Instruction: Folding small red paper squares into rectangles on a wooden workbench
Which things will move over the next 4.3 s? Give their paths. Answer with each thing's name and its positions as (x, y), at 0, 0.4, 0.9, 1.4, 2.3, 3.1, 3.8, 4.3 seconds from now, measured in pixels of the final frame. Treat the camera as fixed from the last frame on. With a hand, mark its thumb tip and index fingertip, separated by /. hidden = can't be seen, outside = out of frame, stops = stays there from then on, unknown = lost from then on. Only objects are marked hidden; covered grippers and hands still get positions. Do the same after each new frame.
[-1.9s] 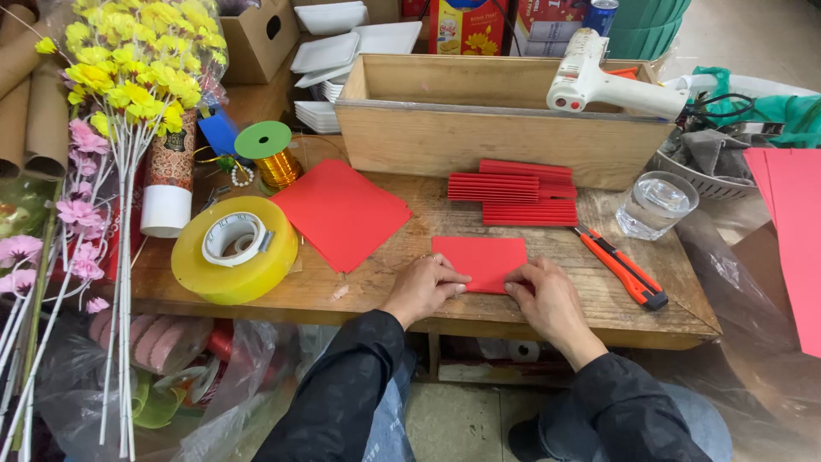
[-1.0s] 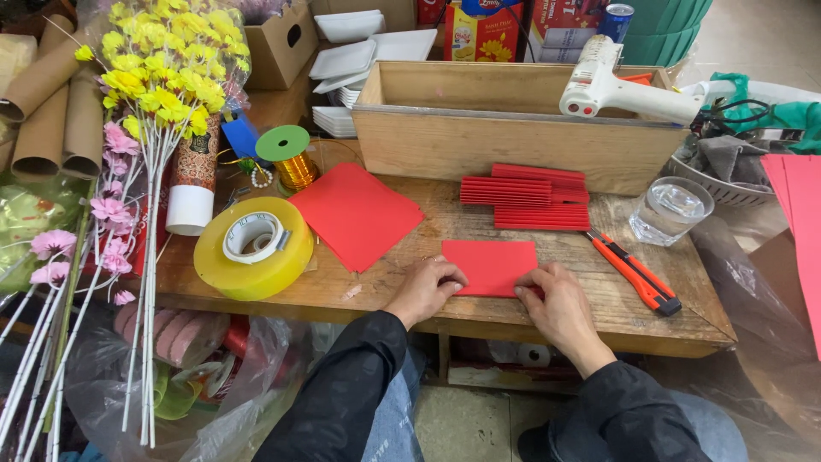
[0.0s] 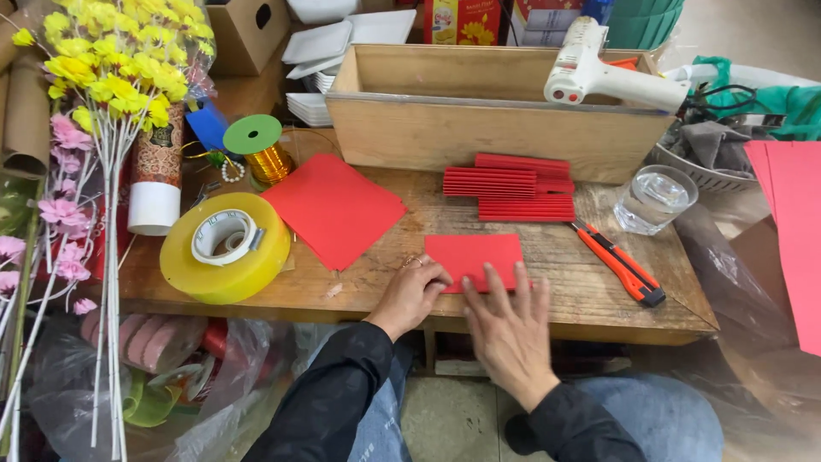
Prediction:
partly pleated red paper sheet: (475, 262) (476, 263) (477, 262) (478, 265) (486, 337) (477, 302) (465, 277) (467, 275)
left hand: (438, 285)/(448, 285) (440, 285)/(449, 286) (503, 338)/(510, 280) (465, 332)/(440, 283) (461, 362)/(458, 346) (460, 338)/(460, 305) (440, 308)/(459, 288) (436, 304)/(461, 288)
right hand: (467, 313)/(464, 280) (519, 308)/(512, 279) (529, 310)/(527, 279) (531, 311)/(529, 280) (531, 376)/(532, 365) (499, 368)/(494, 350) (499, 311)/(493, 298) (493, 299)/(493, 298)

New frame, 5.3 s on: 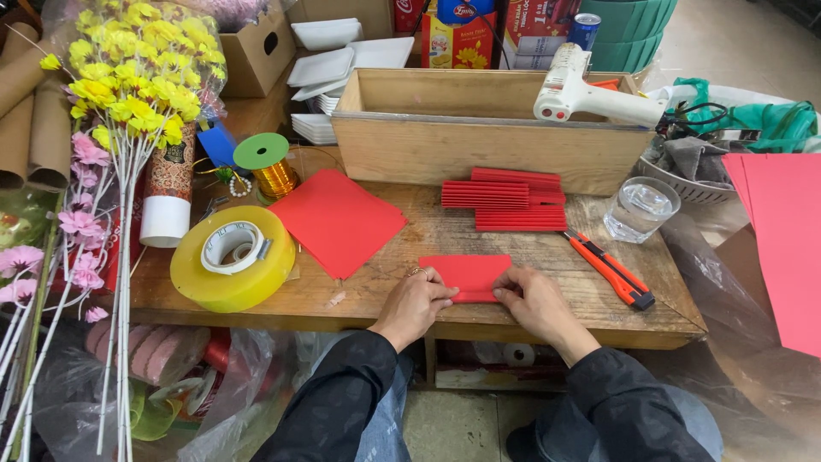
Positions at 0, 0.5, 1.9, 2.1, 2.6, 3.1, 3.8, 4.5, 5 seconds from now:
partly pleated red paper sheet: (467, 278) (466, 277) (467, 277) (467, 278) (468, 279) (468, 278) (450, 296) (470, 294) (464, 283)
left hand: (451, 307)/(453, 301) (452, 308)/(453, 305) (457, 353)/(454, 291) (466, 356)/(455, 289) (495, 377)/(475, 291) (443, 347)/(405, 295) (437, 319)/(437, 284) (443, 320)/(456, 302) (452, 301)/(460, 296)
right hand: (497, 294)/(495, 290) (497, 297)/(494, 291) (465, 341)/(461, 290) (490, 340)/(498, 288) (513, 344)/(517, 292) (512, 343)/(517, 291) (506, 346)/(512, 310) (494, 324)/(492, 307) (491, 296)/(491, 290)

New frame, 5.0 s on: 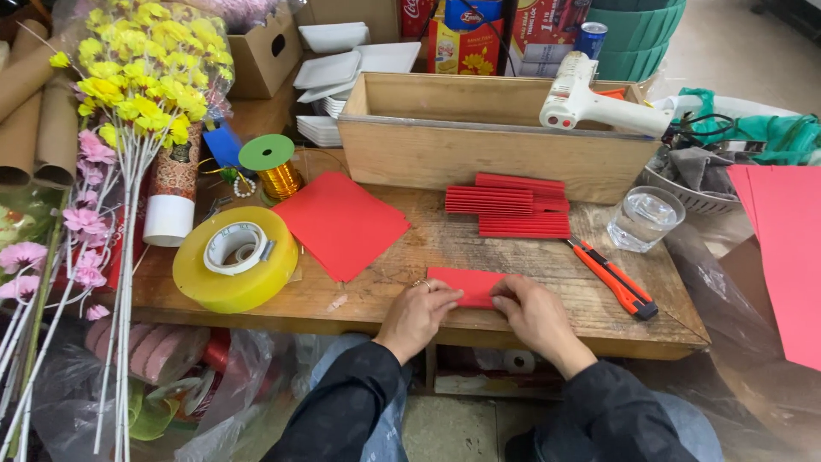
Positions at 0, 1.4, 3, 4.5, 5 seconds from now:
partly pleated red paper sheet: (467, 287) (475, 289) (477, 295) (478, 325) (489, 327)
left hand: (455, 305)/(462, 300) (464, 327)/(463, 299) (491, 382)/(502, 305) (457, 345)/(451, 326) (473, 358)/(466, 336)
right hand: (494, 301)/(494, 295) (498, 308)/(498, 303) (529, 334)/(527, 308) unknown

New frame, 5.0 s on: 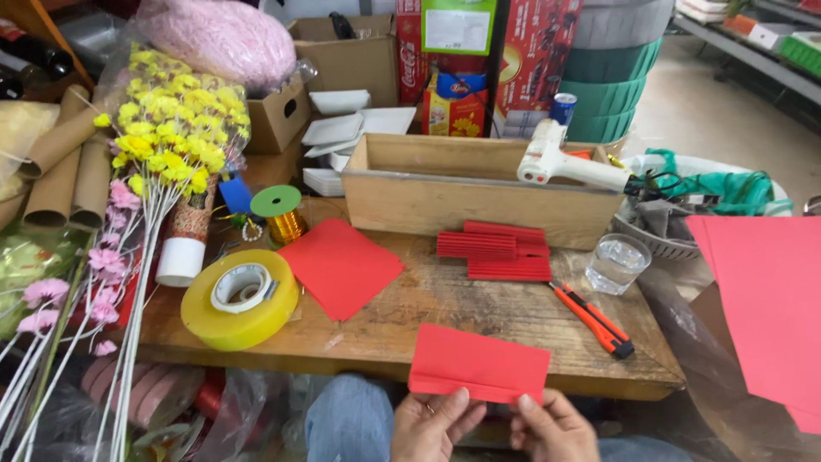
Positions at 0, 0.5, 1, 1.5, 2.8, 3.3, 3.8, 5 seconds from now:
partly pleated red paper sheet: (480, 364) (447, 326) (457, 330) (458, 317) (465, 334) stops
left hand: (464, 393)/(458, 373) (442, 350)/(443, 349) (442, 354)/(444, 337) (440, 337)/(451, 313) (442, 349)/(444, 343) (442, 352)/(445, 346) (444, 361)/(445, 345) (456, 403)/(443, 336)
right hand: (522, 402)/(524, 401) (606, 434)/(594, 409) (596, 421)/(604, 378) (502, 335)/(491, 318) (487, 344)/(486, 337) (487, 346)/(485, 340) (471, 356)/(469, 340) (507, 366)/(502, 340)

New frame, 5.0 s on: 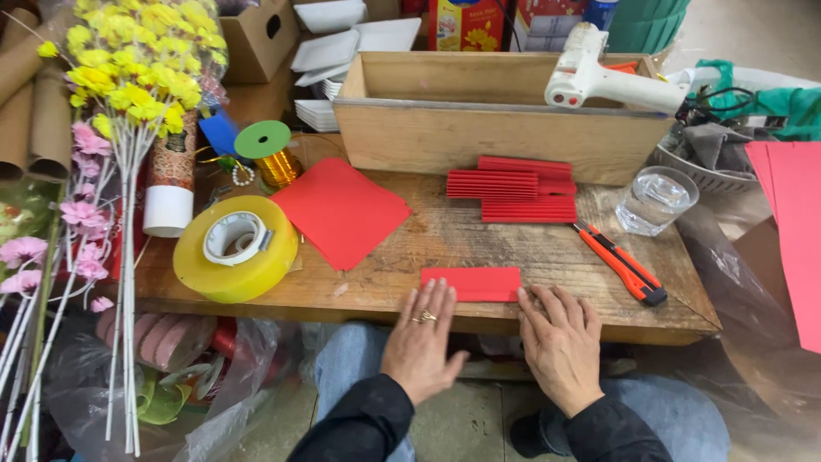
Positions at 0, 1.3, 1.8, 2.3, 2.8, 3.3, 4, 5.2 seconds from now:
partly pleated red paper sheet: (471, 284) (458, 372) (470, 369) (504, 392) (450, 363) (459, 364) (501, 406) (545, 440)
left hand: (467, 354)/(453, 288) (447, 342)/(448, 339) (490, 375)/(482, 361) (519, 396)/(524, 387) (460, 351)/(442, 326) (440, 340)/(435, 327) (493, 418)/(472, 334) (522, 437)/(523, 419)
right hand: (523, 319)/(519, 291) (498, 400)/(488, 371) (495, 401)/(486, 382) (505, 402)/(493, 384) (508, 402)/(507, 364) (511, 405)/(513, 374) (551, 419)/(536, 392) (528, 432)/(525, 422)

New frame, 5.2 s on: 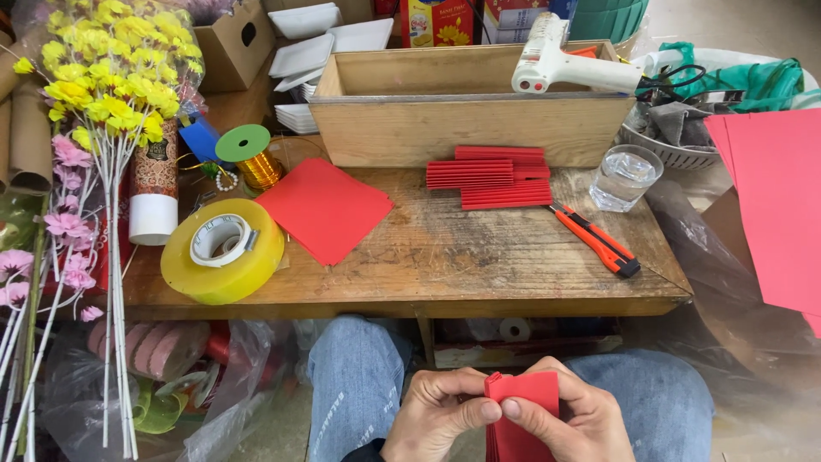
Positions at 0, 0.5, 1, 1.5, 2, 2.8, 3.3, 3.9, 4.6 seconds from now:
partly pleated red paper sheet: (521, 413) (522, 415) (522, 418) (519, 418) (515, 426) (522, 421) (539, 406) (535, 381) (501, 384)
left hand: (498, 411)/(500, 394) (498, 410)/(503, 396) (503, 412)/(502, 387) (502, 402)/(507, 389) (514, 394)/(521, 392) (513, 412)/(521, 409) (510, 419)/(508, 401) (469, 389)/(469, 375) (443, 376)/(439, 358)
right hand: (504, 407)/(502, 399) (511, 409)/(506, 401) (512, 409)/(501, 392) (512, 401)/(502, 387) (507, 384)/(510, 373) (537, 352)/(535, 363) (570, 337)/(566, 336) (605, 337)/(600, 336) (568, 362)/(561, 343)

